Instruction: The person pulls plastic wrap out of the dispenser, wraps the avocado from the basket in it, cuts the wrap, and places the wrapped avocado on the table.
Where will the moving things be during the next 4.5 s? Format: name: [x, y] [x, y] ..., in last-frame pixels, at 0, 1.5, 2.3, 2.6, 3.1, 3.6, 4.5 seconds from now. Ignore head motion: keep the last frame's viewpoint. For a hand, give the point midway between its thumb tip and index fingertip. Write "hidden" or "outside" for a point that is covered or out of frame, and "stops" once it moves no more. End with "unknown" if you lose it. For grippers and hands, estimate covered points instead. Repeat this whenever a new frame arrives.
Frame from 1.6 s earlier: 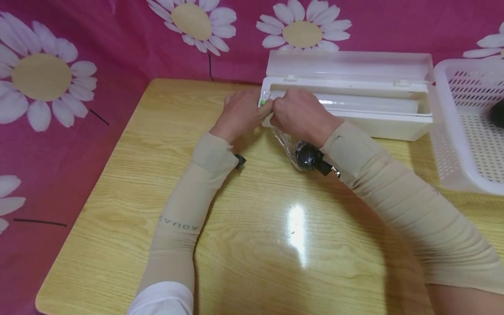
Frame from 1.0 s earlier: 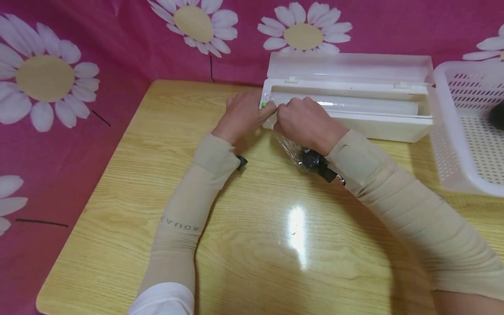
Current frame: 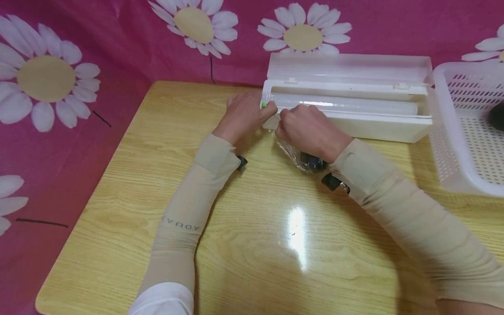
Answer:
left hand: [270, 110] [270, 98] [263, 117] [266, 117] [269, 115] [268, 115] [265, 117]
right hand: [287, 131] [292, 125] [278, 106] [272, 105] [265, 106] [281, 107] [293, 107]

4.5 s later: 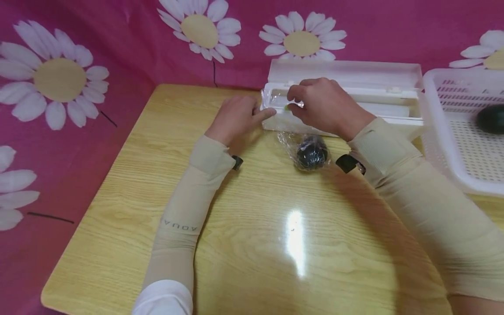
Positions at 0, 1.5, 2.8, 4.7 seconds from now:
dark avocado: [312, 153] [323, 160] [339, 163] [335, 161]
clear plastic wrap sheet: [295, 144] [303, 149] [345, 149] [330, 164]
left hand: [266, 118] [301, 153] [320, 157] [323, 151]
right hand: [292, 109] [316, 140] [377, 131] [340, 160]

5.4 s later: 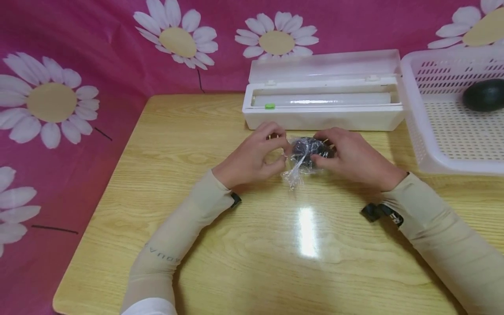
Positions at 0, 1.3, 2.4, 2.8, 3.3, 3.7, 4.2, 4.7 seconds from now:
dark avocado: [310, 152] [310, 152] [309, 152] [312, 152] [312, 149] [307, 150] [303, 159] [300, 166]
clear plastic wrap sheet: [300, 157] [299, 158] [302, 157] [307, 156] [310, 153] [308, 154] [303, 161] [300, 167]
left hand: [287, 156] [298, 158] [290, 149] [306, 150] [314, 149] [312, 153] [306, 161] [300, 166]
right hand: [313, 148] [312, 148] [312, 148] [310, 145] [322, 149] [316, 154] [316, 158] [314, 165]

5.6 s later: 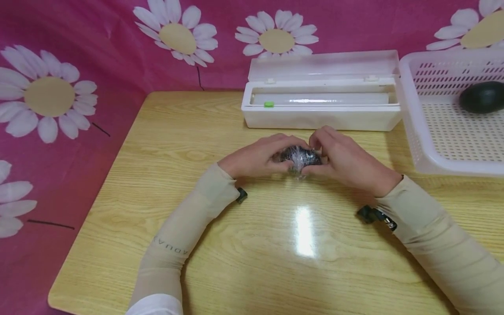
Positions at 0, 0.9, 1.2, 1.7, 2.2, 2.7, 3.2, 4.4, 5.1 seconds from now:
dark avocado: [299, 159] [303, 152] [303, 153] [301, 148] stops
clear plastic wrap sheet: [299, 160] [302, 153] [302, 153] [301, 147] stops
left hand: [302, 156] [299, 150] [298, 146] [292, 151] [296, 151] [296, 150] [298, 154] [300, 150] [302, 150]
right hand: [308, 162] [308, 150] [310, 149] [314, 151] [315, 148] [310, 154] [307, 151] stops

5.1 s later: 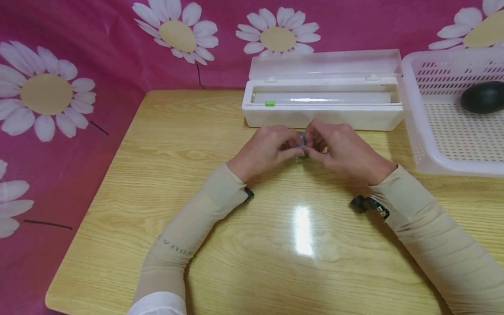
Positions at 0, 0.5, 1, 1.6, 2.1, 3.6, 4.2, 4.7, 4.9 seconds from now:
left hand: [304, 150] [298, 146] [294, 146] [300, 146] [305, 148] [300, 153] [293, 145] [293, 144] [297, 146]

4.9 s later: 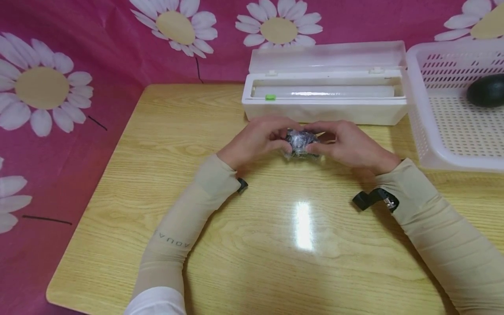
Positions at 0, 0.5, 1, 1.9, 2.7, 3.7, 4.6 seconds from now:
dark avocado: [302, 142] [301, 142] [302, 142] [306, 142] [303, 141] [289, 140] [256, 141]
clear plastic wrap sheet: [300, 142] [299, 143] [302, 142] [305, 142] [303, 141] [289, 140] [256, 141]
left hand: [298, 142] [297, 148] [298, 148] [297, 156] [300, 150] [288, 143] [255, 146]
right hand: [304, 139] [303, 140] [301, 140] [300, 140] [301, 136] [297, 140] [263, 141]

